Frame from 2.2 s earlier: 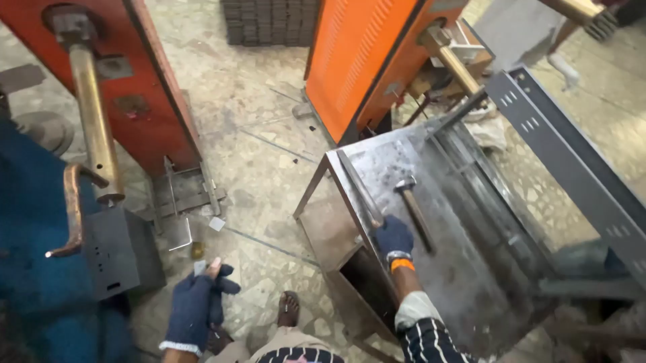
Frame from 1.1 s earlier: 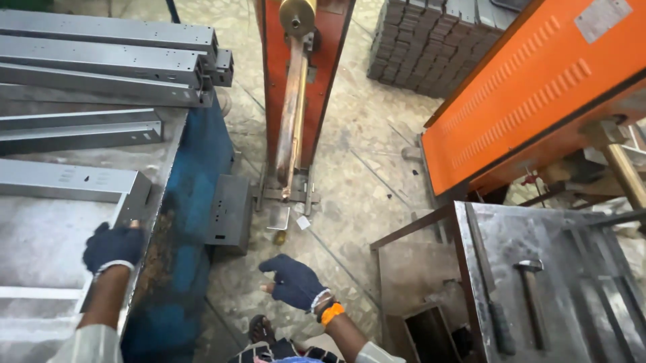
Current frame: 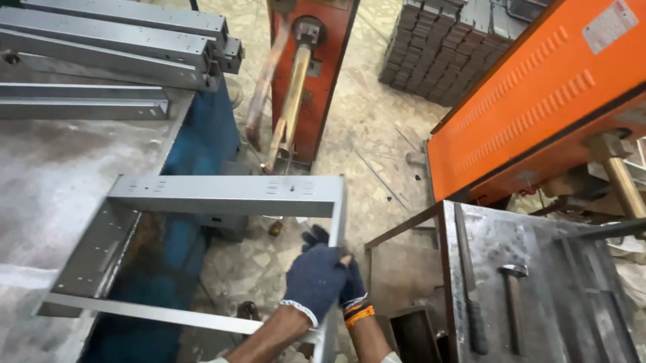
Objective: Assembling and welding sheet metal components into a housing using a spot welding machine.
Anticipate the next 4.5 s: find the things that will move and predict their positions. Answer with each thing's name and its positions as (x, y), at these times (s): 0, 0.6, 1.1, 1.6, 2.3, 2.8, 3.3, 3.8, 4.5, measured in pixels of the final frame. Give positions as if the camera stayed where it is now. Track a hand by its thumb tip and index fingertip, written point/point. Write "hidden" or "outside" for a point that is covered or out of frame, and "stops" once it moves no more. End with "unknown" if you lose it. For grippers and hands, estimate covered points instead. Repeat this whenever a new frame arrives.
gray sheet metal housing frame: (202, 247) (361, 309) (315, 292) (270, 222) (242, 197) (241, 196) (240, 194) (240, 195) (241, 189)
small flat metal strip: hidden (316, 274) (282, 268) (277, 246) (246, 155) (256, 160) stops
left hand: (345, 259)/(342, 262) (326, 274)/(328, 301) (291, 258)/(302, 281) (289, 233)/(294, 245) (244, 159)/(246, 150) (273, 171)/(277, 148) stops
right hand: (341, 253)/(328, 246) (352, 263)/(336, 243) (316, 223)/(300, 214) (281, 224)/(302, 178) (277, 227)/(302, 164) (274, 219)/(305, 164) (272, 211)/(309, 166) (267, 203)/(307, 160) (268, 203)/(310, 160)

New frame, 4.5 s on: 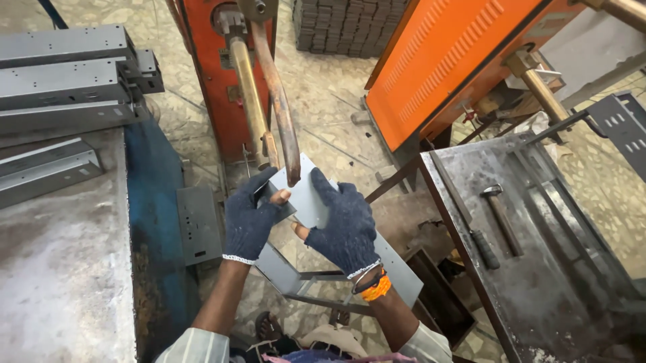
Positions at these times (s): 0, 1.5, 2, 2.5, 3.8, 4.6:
gray sheet metal housing frame: (325, 242) (322, 234) (327, 236) (324, 232) (340, 226) (336, 226)
small flat metal strip: (262, 190) hidden (268, 186) (262, 187) (247, 188) hidden
left hand: (286, 193)/(274, 171) (268, 188)/(271, 166) (290, 188)/(278, 166) (284, 187)/(259, 158) (261, 185)/(249, 168) (262, 177)/(248, 176)

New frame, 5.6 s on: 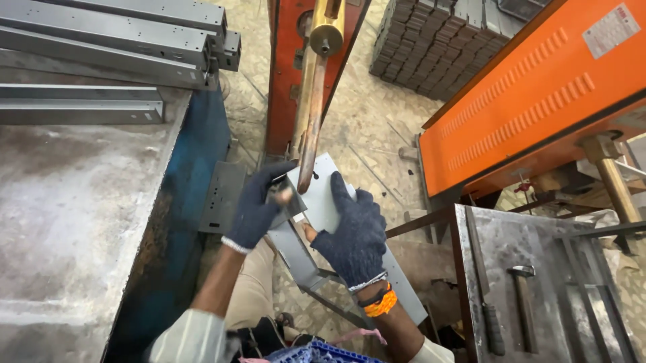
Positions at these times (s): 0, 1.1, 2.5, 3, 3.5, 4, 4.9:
gray sheet metal housing frame: (338, 244) (343, 245) (347, 241) (345, 242) (344, 243) (336, 239) (361, 227)
small flat metal strip: (278, 183) (288, 193) hidden hidden hidden hidden hidden
left hand: (289, 191)/(288, 166) (309, 203)/(288, 172) (308, 205)/(289, 173) (308, 206)/(288, 173) (309, 207)/(287, 174) (304, 187)/(284, 158) (325, 204)/(297, 170)
right hand: (307, 231)/(340, 176) (308, 233)/(339, 178) (308, 231)/(339, 177) (310, 232)/(339, 177) (311, 232)/(338, 178) (296, 219)/(334, 167) (332, 221)/(346, 167)

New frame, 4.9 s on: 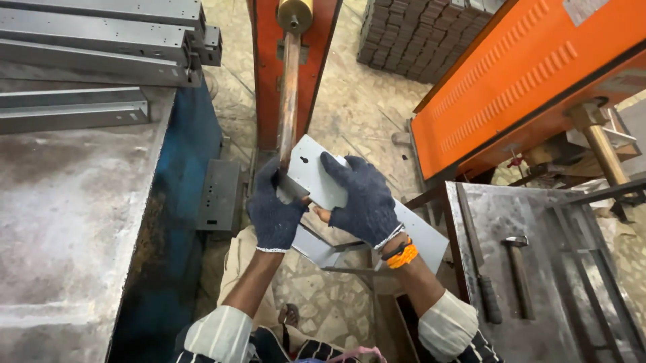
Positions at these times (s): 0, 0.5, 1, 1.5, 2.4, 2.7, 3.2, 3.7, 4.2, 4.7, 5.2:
gray sheet metal housing frame: (348, 214) (356, 212) (351, 220) (330, 247) (391, 340) outside (427, 319) (402, 303) (349, 274) (371, 279) (338, 259)
small flat metal strip: hidden hidden hidden hidden (314, 256) (323, 249) (336, 219) (378, 227) (442, 280) (394, 239) (371, 213)
left hand: (311, 195)/(280, 162) (317, 201)/(278, 174) (311, 203)/(279, 173) (297, 211)/(279, 168) (311, 274)/(328, 244) (318, 258)/(316, 260) (326, 229)/(326, 237) (367, 236)/(362, 239) (426, 285)/(423, 277) (368, 263)/(378, 247) (431, 310)/(438, 293)
right hand: (318, 210)/(328, 155) (319, 215)/(330, 162) (316, 219)/(330, 166) (296, 235)/(332, 173) (349, 322)/(412, 263) (384, 340)/(457, 287) outside/(550, 295) (502, 354)/(572, 306) (410, 310)/(416, 295) (418, 306)/(429, 302) (382, 295)/(380, 287)

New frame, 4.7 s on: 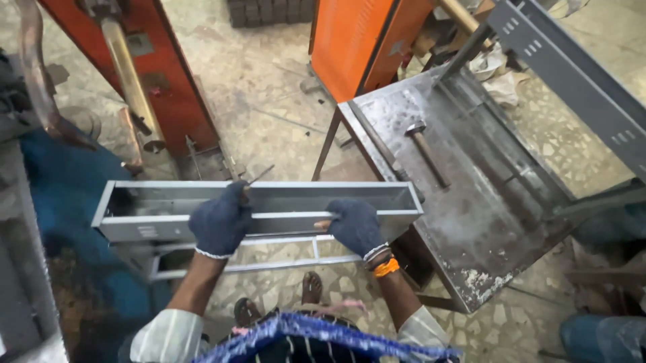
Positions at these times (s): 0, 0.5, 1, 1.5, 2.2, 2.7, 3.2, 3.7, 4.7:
gray sheet metal housing frame: (257, 222) (221, 220) (259, 232) (221, 274) (160, 292) (119, 255) (112, 222) (93, 221) (91, 232)
small flat metal strip: (259, 176) (222, 163) (182, 147) (221, 192) (113, 221) (80, 173) (58, 150) (61, 156) (95, 181)
left hand: (247, 209)/(244, 190) (303, 220)/(302, 203) (160, 151)/(165, 160) (205, 200)/(214, 222) (100, 240)/(114, 242) (57, 186)/(71, 205) (44, 169)/(60, 183) (47, 167)/(67, 172) (73, 179)/(62, 156)
right hand: (315, 225)/(328, 216) (298, 232)/(296, 226) (310, 232)/(331, 228) (311, 251)/(312, 235) (198, 231)/(197, 208) (140, 231)/(143, 148) (130, 187)/(137, 132) (116, 180)/(140, 125) (107, 178)/(111, 170)

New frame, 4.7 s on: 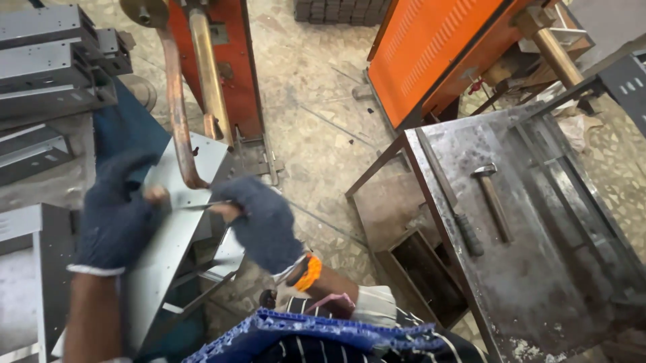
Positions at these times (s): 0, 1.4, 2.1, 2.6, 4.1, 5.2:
gray sheet metal housing frame: (177, 247) (192, 247) (187, 243) (183, 243) (181, 262) (178, 255)
small flat metal strip: (202, 206) (245, 158) (226, 153) hidden hidden hidden
left hand: (169, 191)/(160, 165) (179, 171)/(162, 160) (179, 171)/(163, 161) (178, 170)/(167, 160) (171, 190)/(160, 183) (176, 187)/(164, 183)
right hand: (213, 204)/(217, 196) (259, 167)/(251, 156) (233, 151)/(226, 146) (210, 203)/(224, 145) (214, 212)/(214, 161) (217, 205)/(225, 161)

